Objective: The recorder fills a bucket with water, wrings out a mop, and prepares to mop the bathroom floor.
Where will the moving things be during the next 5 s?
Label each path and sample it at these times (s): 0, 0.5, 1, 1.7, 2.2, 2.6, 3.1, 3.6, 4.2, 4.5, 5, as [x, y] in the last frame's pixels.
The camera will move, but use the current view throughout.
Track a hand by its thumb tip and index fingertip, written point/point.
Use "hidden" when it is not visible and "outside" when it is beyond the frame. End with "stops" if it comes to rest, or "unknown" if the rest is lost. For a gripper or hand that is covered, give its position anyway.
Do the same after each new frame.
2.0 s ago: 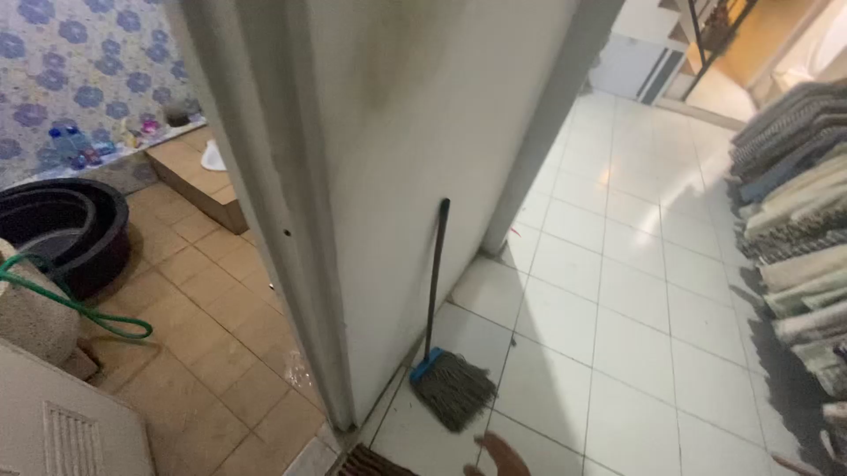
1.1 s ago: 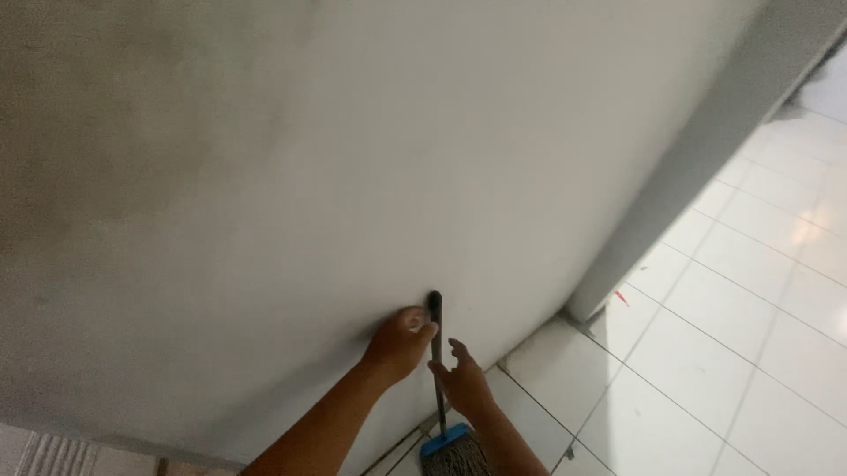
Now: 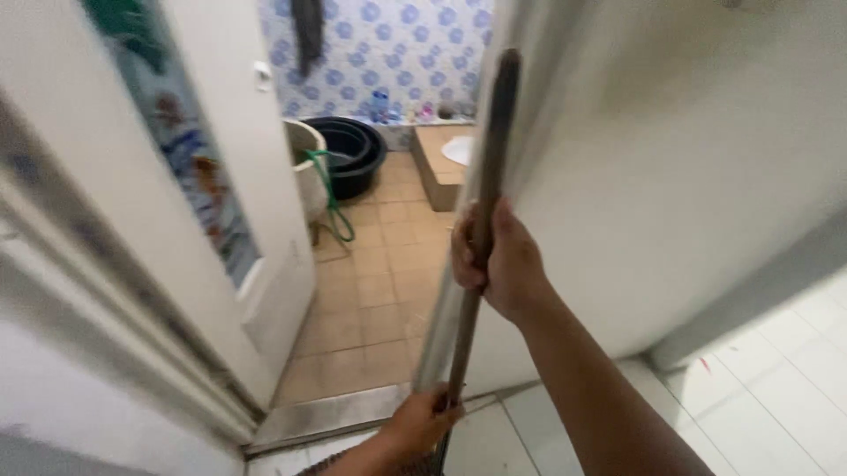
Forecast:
string mop with blue head and long handle: [466, 331] [330, 303] [276, 287] [291, 225] [277, 141] [292, 110] [356, 100] [424, 84] [475, 88] [478, 97] [502, 132]
left hand: [460, 404]/[455, 403] [322, 380]/[320, 379] [251, 230]/[254, 237] [304, 269]/[297, 261] [301, 196]/[298, 202] [319, 147]/[315, 156] [364, 141]/[362, 150] [422, 106]/[422, 112] [476, 109]/[474, 113] [488, 118]/[486, 120] [504, 141]/[504, 144]
right hand: [498, 200]/[457, 230] [323, 208]/[305, 220] [298, 387]/[304, 371] [313, 328]/[320, 312] [381, 266]/[392, 245] [407, 254]/[419, 244] [426, 281]/[436, 275] [462, 177]/[483, 177] [510, 170]/[519, 179] [519, 187]/[525, 198] [525, 209]/[532, 215]

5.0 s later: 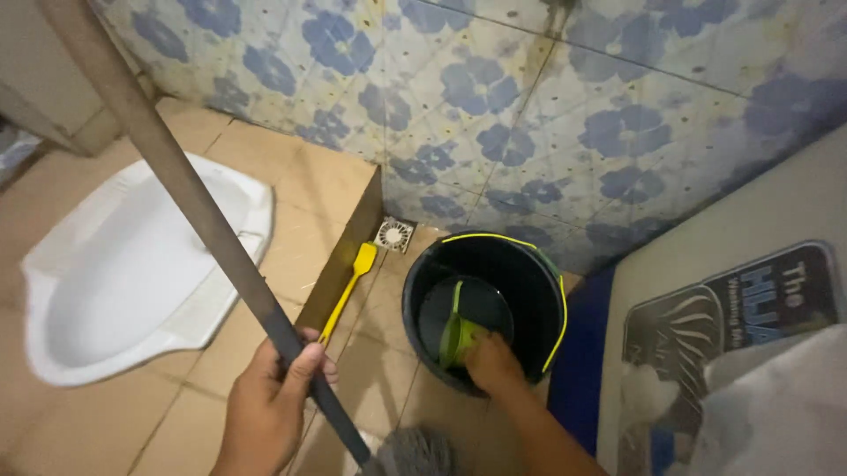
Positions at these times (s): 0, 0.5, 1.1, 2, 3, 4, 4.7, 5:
string mop with blue head and long handle: [259, 297] [291, 276] [313, 265] [330, 275] [190, 298] [524, 235] [526, 283] [542, 263]
green plastic water dipper: [459, 338] [460, 337] [486, 319] [525, 259] [240, 298] stops
left hand: [314, 352]/[316, 343] [336, 338]/[341, 333] [351, 329]/[354, 333] [362, 324]/[364, 323] [242, 343]/[257, 343] outside [378, 290]/[385, 277] [412, 330]/[411, 321]
right hand: [467, 347]/[478, 331] [476, 336]/[479, 329] [507, 317]/[510, 317] [538, 304]/[541, 303] [282, 307]/[285, 333] [514, 87]/[519, 138] [574, 138]/[584, 160] [675, 123]/[673, 165]

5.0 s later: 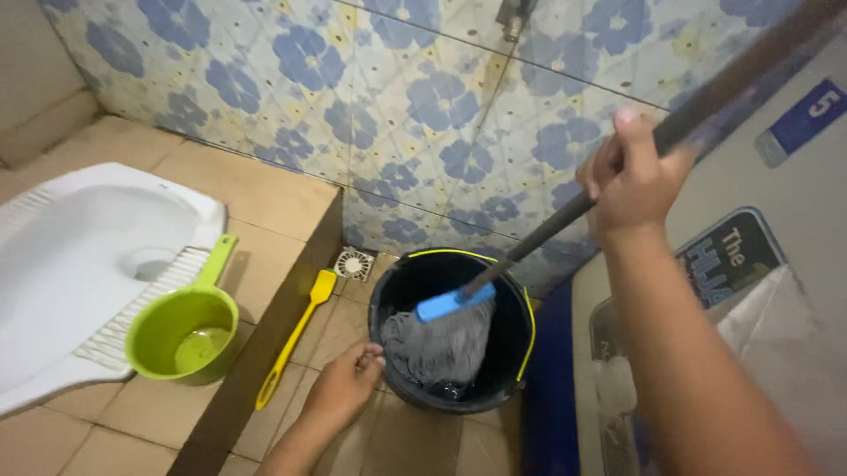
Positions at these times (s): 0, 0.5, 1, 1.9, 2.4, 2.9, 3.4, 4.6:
string mop with blue head and long handle: [510, 259] [491, 313] [496, 292] [509, 318] [518, 322] [533, 259] [516, 293] [519, 258]
left hand: [379, 357]/[377, 349] [390, 392]/[387, 374] [405, 421]/[408, 378] [404, 410]/[412, 376] [403, 422]/[414, 371] [400, 412]/[415, 372] [408, 401]/[411, 376] [408, 401]/[414, 371]
right hand: [613, 121]/[616, 158] [525, 278]/[523, 295] [542, 241]/[541, 263] [546, 248]/[554, 273] [559, 261]/[569, 282] [710, 80]/[706, 136] [556, 224]/[559, 241] [612, 130]/[604, 156]

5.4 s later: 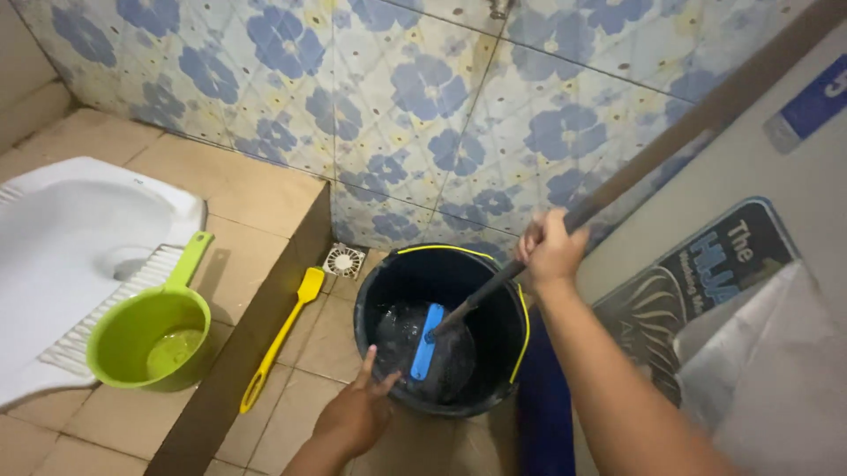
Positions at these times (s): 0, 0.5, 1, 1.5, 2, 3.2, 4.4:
string mop with blue head and long handle: [503, 278] [544, 229] [511, 261] [489, 284] [495, 275] [460, 240] [354, 261]
left hand: [387, 413]/[398, 377] [391, 415]/[403, 376] [390, 416]/[400, 377] [387, 408]/[393, 378] [386, 408]/[389, 372] [422, 300]/[427, 273] [376, 354]/[379, 318]
right hand: [555, 206]/[548, 231] outside unknown

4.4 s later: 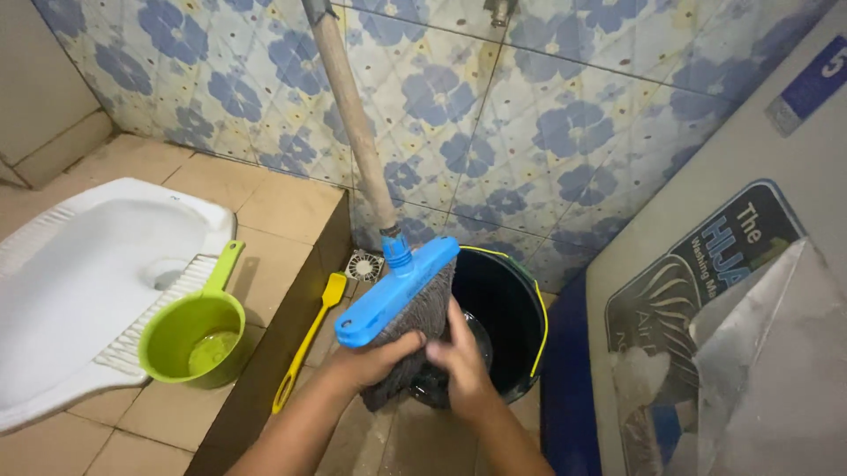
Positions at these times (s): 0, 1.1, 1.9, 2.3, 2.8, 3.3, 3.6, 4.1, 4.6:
string mop with blue head and long handle: [396, 251] [376, 238] [345, 246] [345, 250] [327, 252] [310, 241] [306, 235] [305, 240] [317, 228]
left hand: [420, 340]/[421, 306] [401, 317]/[401, 290] [366, 317]/[389, 298] [381, 320]/[392, 312] [353, 320]/[388, 304] [341, 293]/[377, 285] [331, 295]/[374, 275] [341, 287]/[377, 284] [344, 281]/[387, 279]
right hand: [430, 355]/[435, 288] [361, 372]/[391, 316] [348, 372]/[354, 323] [349, 347]/[407, 316] [357, 378]/[348, 334] [323, 365]/[395, 319] [346, 352]/[368, 313] [331, 380]/[360, 332] [362, 361]/[378, 329]

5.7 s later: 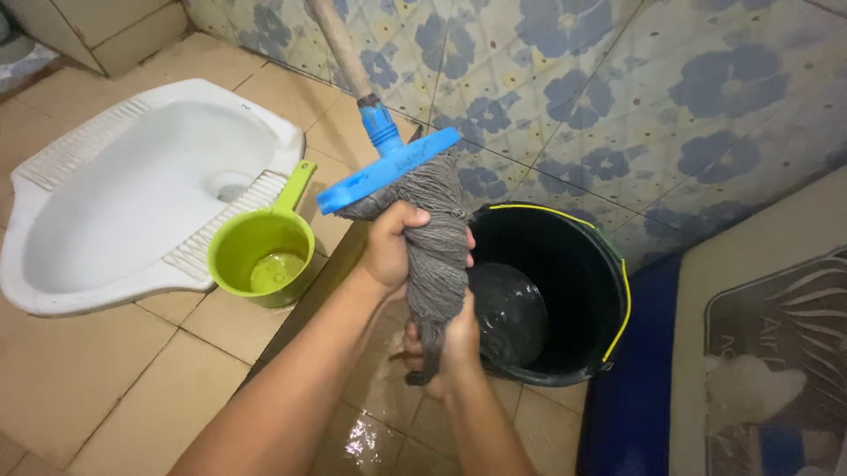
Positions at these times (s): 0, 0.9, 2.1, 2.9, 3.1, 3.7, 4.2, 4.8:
string mop with blue head and long handle: [392, 156] [379, 155] [378, 152] [361, 165] [346, 165] [334, 164] [347, 172] [358, 189]
black bucket with yellow handle: [537, 294] [537, 294] [537, 294] [537, 294] [537, 294] [540, 288] [522, 284] [520, 265]
left hand: [416, 211]/[462, 226] [414, 207]/[454, 218] [390, 217]/[448, 217] [388, 197]/[407, 189] [375, 210]/[385, 203] [365, 214]/[378, 207] [378, 221]/[391, 217] [394, 239]/[394, 223]
right hand: [483, 283]/[431, 298] [471, 318]/[462, 301] [420, 364]/[413, 343] [404, 368]/[404, 366] [522, 320]/[517, 326] [610, 301]/[609, 309] [557, 227]/[561, 243] [504, 221]/[513, 230]

